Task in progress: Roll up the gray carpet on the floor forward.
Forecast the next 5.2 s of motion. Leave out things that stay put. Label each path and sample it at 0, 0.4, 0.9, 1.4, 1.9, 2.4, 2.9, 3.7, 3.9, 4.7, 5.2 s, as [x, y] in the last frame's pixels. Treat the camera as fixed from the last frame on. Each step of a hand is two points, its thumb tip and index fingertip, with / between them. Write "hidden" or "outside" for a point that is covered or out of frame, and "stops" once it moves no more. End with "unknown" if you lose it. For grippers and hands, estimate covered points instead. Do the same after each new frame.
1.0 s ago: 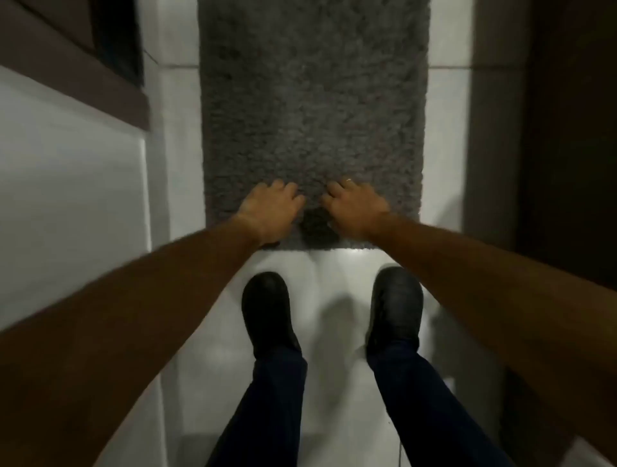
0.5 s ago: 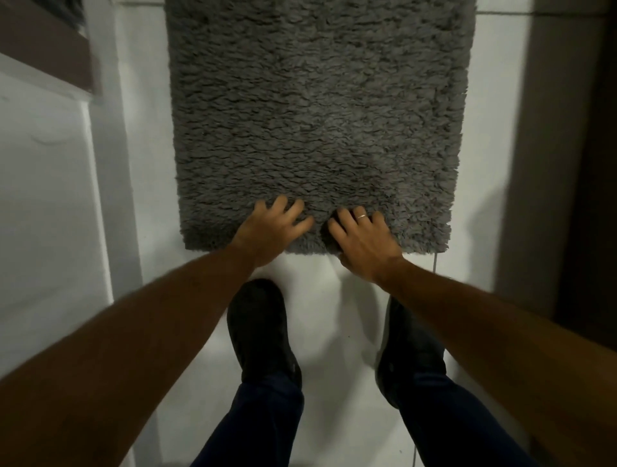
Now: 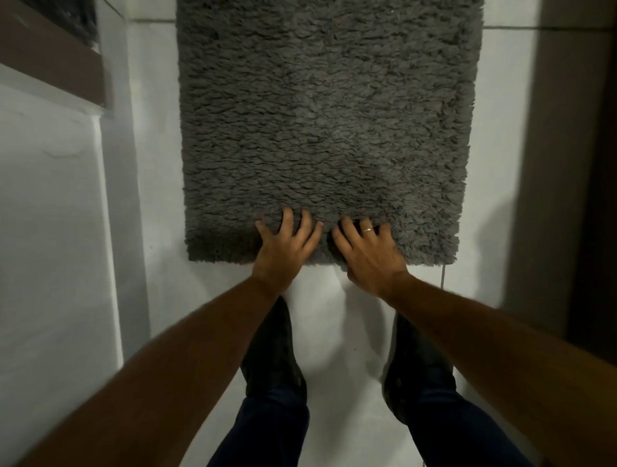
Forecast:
gray shaggy carpet: [326, 130] [329, 106] [335, 93] [339, 80] [342, 85] [342, 78] [341, 67] [338, 30] [340, 28] [337, 99] [335, 74]
left hand: [296, 256]/[311, 223] [283, 187]/[282, 168] [274, 198]/[288, 158] [263, 206]/[282, 171] [288, 218]/[278, 176] [278, 207]/[279, 165] [288, 193]/[281, 156] [271, 141]/[283, 71] [262, 146]/[281, 93] [294, 230]/[271, 168] [298, 164]/[271, 89]
right hand: [348, 267]/[341, 224] [351, 200]/[359, 179] [368, 204]/[374, 162] [384, 212]/[379, 182] [397, 196]/[400, 170] [395, 209]/[388, 154] [401, 188]/[402, 146] [393, 143]/[393, 73] [401, 152]/[392, 96] [371, 184]/[391, 133] [366, 114]/[394, 57]

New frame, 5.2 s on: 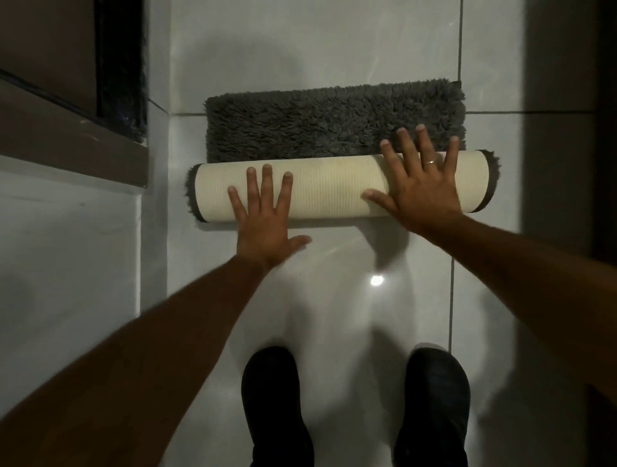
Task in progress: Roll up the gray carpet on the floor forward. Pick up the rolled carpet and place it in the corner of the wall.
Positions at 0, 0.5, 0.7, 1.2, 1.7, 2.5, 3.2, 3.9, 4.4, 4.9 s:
gray shaggy carpet: [337, 166] [339, 199] [342, 230] [338, 203] [339, 213] [354, 226] hidden hidden hidden outside
left hand: [307, 233]/[284, 173] [283, 233]/[291, 192] [286, 270]/[293, 217] [307, 197]/[290, 165] [306, 216]/[288, 178] [270, 205]/[191, 194] unknown
right hand: [366, 194]/[390, 146] [405, 236]/[393, 188] [403, 266]/[390, 208] [367, 191]/[373, 160] [318, 229]/[313, 174] [332, 247]/[336, 207] unknown

